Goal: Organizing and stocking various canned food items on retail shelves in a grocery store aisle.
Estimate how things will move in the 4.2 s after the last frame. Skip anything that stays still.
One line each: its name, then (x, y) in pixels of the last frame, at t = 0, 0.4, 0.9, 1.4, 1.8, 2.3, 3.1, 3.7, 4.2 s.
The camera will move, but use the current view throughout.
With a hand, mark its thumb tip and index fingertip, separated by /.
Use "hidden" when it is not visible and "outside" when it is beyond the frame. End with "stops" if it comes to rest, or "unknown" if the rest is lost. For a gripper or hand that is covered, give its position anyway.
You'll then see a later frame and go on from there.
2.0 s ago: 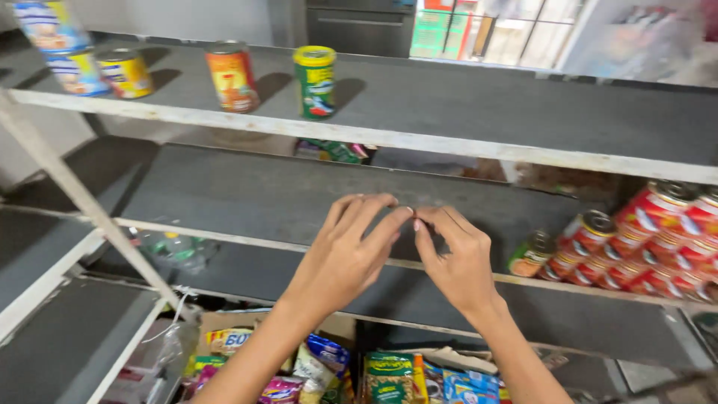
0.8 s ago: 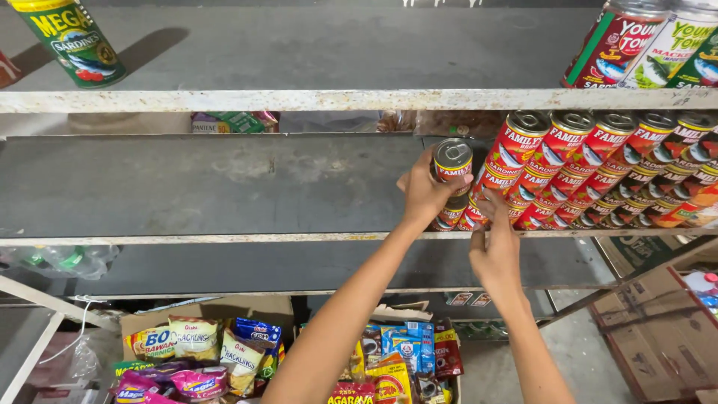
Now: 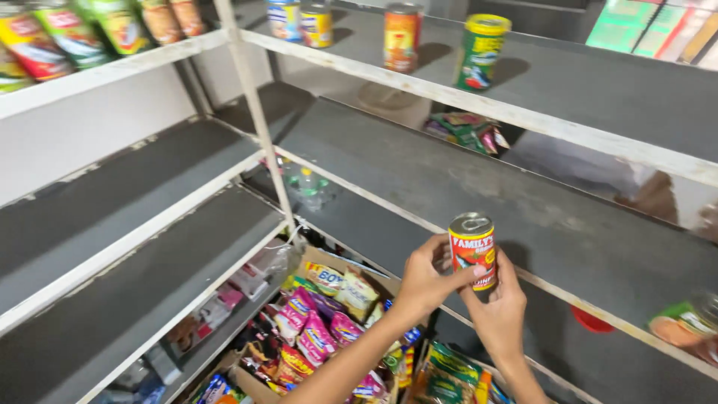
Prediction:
red Family's sardines can: (473, 252) (208, 247) outside outside outside outside outside outside outside
left hand: (482, 273)/(466, 238) (238, 259)/(224, 235) outside outside outside outside outside (79, 198)/(78, 166) (474, 259)/(503, 236)
right hand: (461, 278)/(488, 242) (254, 281)/(264, 233) outside outside outside outside outside (128, 164)/(121, 164) (545, 245)/(535, 239)

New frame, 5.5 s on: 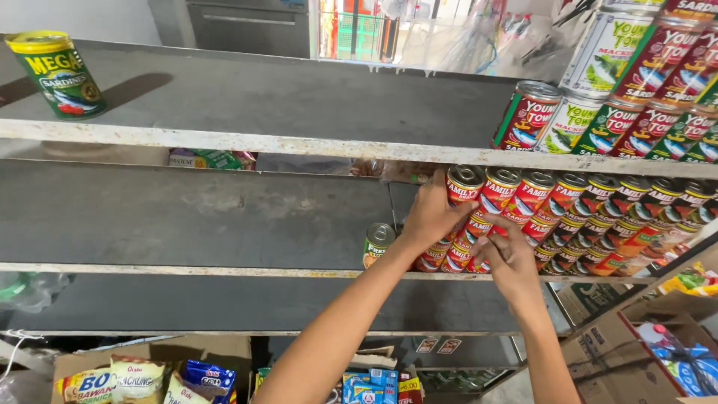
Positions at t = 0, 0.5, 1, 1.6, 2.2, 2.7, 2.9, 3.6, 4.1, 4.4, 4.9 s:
red Family's sardines can: (463, 189) (435, 211) (178, 254) outside hidden hidden hidden hidden hidden hidden hidden
left hand: (476, 201)/(453, 175) (443, 232)/(425, 187) (230, 271)/(191, 222) outside unknown
right hand: (481, 239)/(484, 218) (458, 225)/(473, 205) (256, 261)/(248, 241) outside outside unknown

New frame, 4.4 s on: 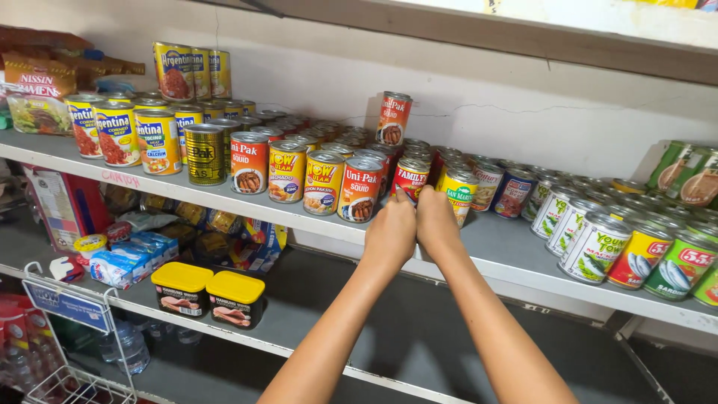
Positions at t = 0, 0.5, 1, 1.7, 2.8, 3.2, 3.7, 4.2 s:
left hand: (402, 220)/(394, 190) (422, 267)/(424, 239) outside unknown
right hand: (414, 203)/(424, 203) (428, 257)/(439, 226) outside unknown

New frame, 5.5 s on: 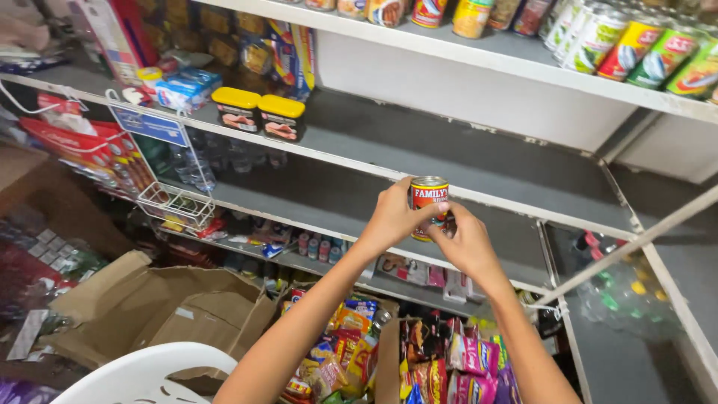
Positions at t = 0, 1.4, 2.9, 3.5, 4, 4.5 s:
red Family's sardines can: (429, 206) outside (421, 9) stops
left hand: (445, 209)/(426, 187) (421, 51)/(423, 6) (511, 183)/(519, 170) outside unknown
right hand: (426, 225)/(437, 207) (426, 27)/(443, 17) (517, 200)/(526, 177) outside unknown

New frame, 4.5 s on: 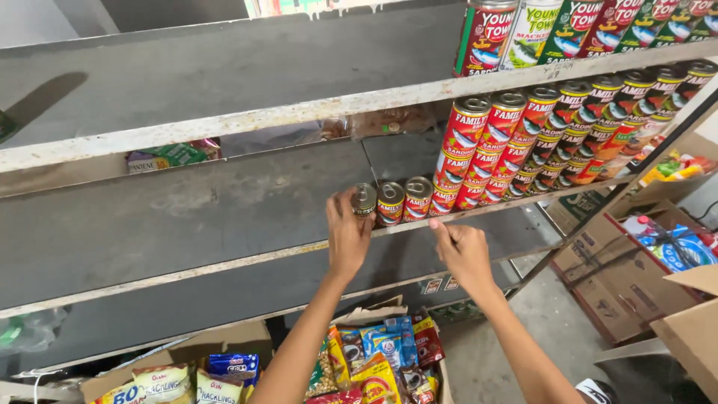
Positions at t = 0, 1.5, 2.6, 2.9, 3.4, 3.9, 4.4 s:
green Fresca tuna can: (362, 203) (146, 292) outside outside outside outside outside
left hand: (372, 213)/(353, 189) (135, 328)/(110, 293) outside unknown
right hand: (433, 220)/(444, 252) (163, 330)/(149, 292) outside outside unknown

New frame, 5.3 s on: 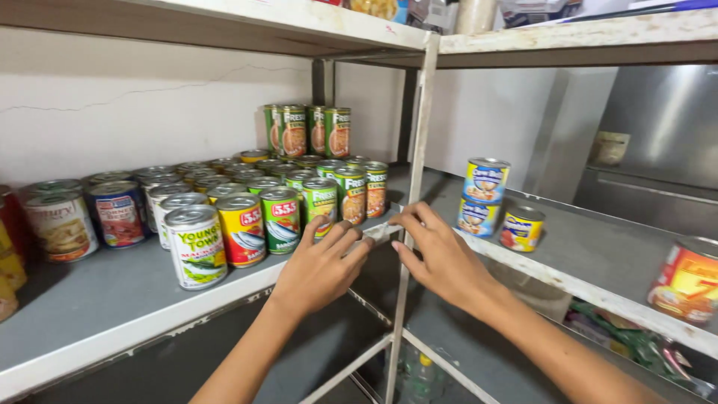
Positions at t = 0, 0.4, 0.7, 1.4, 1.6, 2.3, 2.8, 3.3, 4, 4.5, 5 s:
left hand: (361, 267)/(369, 242) (620, 393)/(627, 356) outside unknown
right hand: (397, 245)/(393, 219) (639, 371)/(632, 347) outside unknown

